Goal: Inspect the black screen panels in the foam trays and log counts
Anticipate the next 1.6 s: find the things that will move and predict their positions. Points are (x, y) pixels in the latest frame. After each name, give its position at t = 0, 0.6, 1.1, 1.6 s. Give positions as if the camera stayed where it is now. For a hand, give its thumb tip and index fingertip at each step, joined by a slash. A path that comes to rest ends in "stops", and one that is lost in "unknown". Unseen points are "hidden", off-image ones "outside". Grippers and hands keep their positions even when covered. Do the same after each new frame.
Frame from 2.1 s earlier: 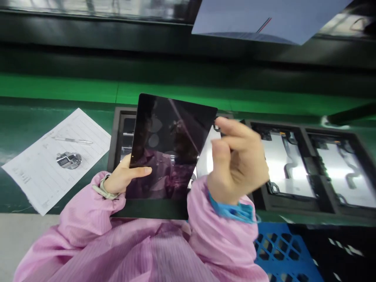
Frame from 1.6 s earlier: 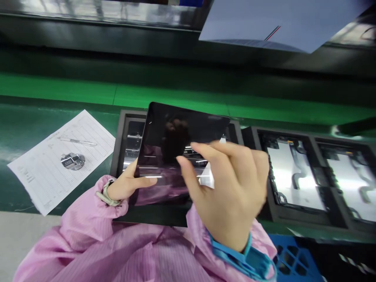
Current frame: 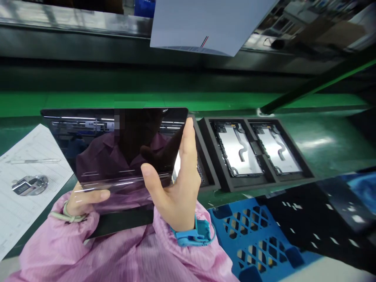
black screen panel with clear film: (120, 157) (134, 156) (141, 154) (137, 151)
right hand: (147, 163)/(190, 117) (160, 173)/(159, 143) (169, 171)/(165, 175) (171, 167)/(172, 178)

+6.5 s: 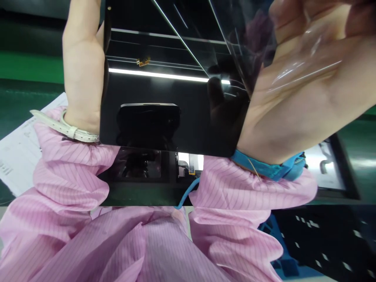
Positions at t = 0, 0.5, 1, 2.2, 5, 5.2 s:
black screen panel with clear film: (176, 70) (134, 112) hidden (138, 134) stops
black screen panel with clear film: (191, 163) (191, 163) (191, 163) (198, 135) (152, 139) (166, 132)

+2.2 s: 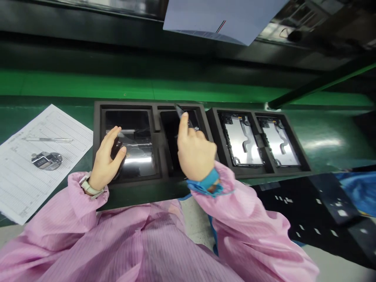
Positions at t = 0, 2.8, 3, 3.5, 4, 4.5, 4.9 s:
black screen panel with clear film: (178, 141) (143, 147) (153, 141) (159, 139) (163, 133) (164, 130) (166, 130)
right hand: (193, 140)/(187, 113) (172, 193)/(160, 186) (191, 178)/(174, 164) (204, 168)/(201, 176) (204, 164)/(207, 175) (201, 164)/(205, 179) (203, 166)/(205, 179)

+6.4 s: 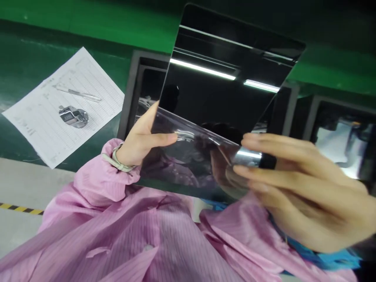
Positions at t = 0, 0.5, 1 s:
black screen panel with clear film: (209, 106) (211, 93) (201, 110)

